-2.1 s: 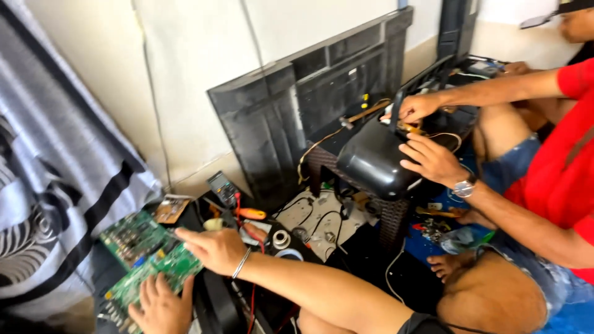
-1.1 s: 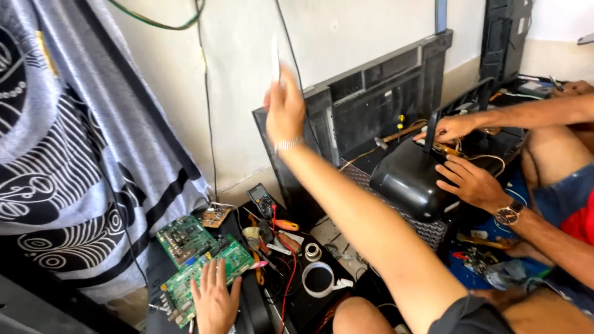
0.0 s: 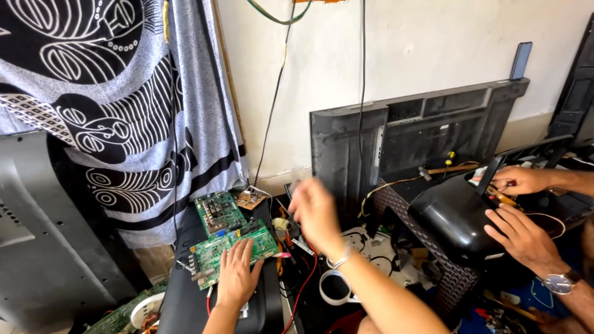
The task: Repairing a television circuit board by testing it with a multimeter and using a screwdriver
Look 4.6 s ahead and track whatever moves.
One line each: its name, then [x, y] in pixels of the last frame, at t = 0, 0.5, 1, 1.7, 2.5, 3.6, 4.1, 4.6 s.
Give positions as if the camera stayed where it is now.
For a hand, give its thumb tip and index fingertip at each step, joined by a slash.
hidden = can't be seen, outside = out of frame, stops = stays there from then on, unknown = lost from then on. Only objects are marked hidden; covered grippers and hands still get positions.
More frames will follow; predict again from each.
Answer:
thin silver metal tool: hidden [279, 222] [274, 245] [276, 244] [278, 244] [275, 241] hidden hidden
left hand: [262, 260]/[252, 239] [257, 265]/[238, 248] [259, 265]/[239, 251] [260, 264]/[240, 252] [261, 264]/[241, 252] [259, 265]/[239, 252] [263, 264]/[243, 249] [262, 263]/[243, 248]
right hand: [299, 193]/[295, 198] [286, 227]/[285, 230] [277, 245]/[275, 245] [275, 247]/[274, 249] [284, 245]/[283, 245] [282, 238]/[281, 237] unknown

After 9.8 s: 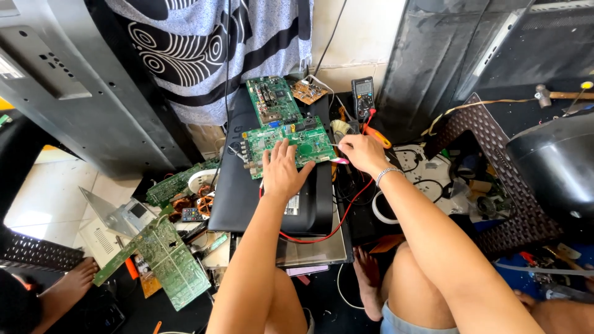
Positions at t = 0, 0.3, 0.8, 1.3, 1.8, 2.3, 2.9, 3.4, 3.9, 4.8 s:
right hand: [342, 146]/[340, 148] [340, 148]/[339, 151] [342, 147]/[348, 149] [341, 150]/[344, 153] [341, 150]/[345, 156] [345, 151]/[348, 157] [341, 151]/[346, 161] [336, 148]/[344, 163] [339, 155]/[345, 163] [338, 158]/[343, 163]

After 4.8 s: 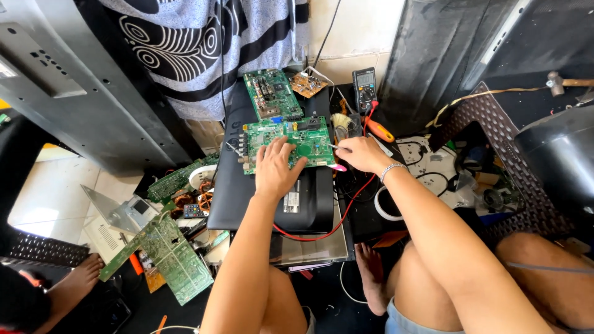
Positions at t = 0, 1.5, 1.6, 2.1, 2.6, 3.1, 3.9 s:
right hand: [338, 154]/[343, 159] [336, 148]/[338, 148] [337, 146]/[339, 148] [337, 149]/[338, 153] [338, 147]/[341, 152] [341, 149]/[345, 154] [339, 151]/[339, 155]

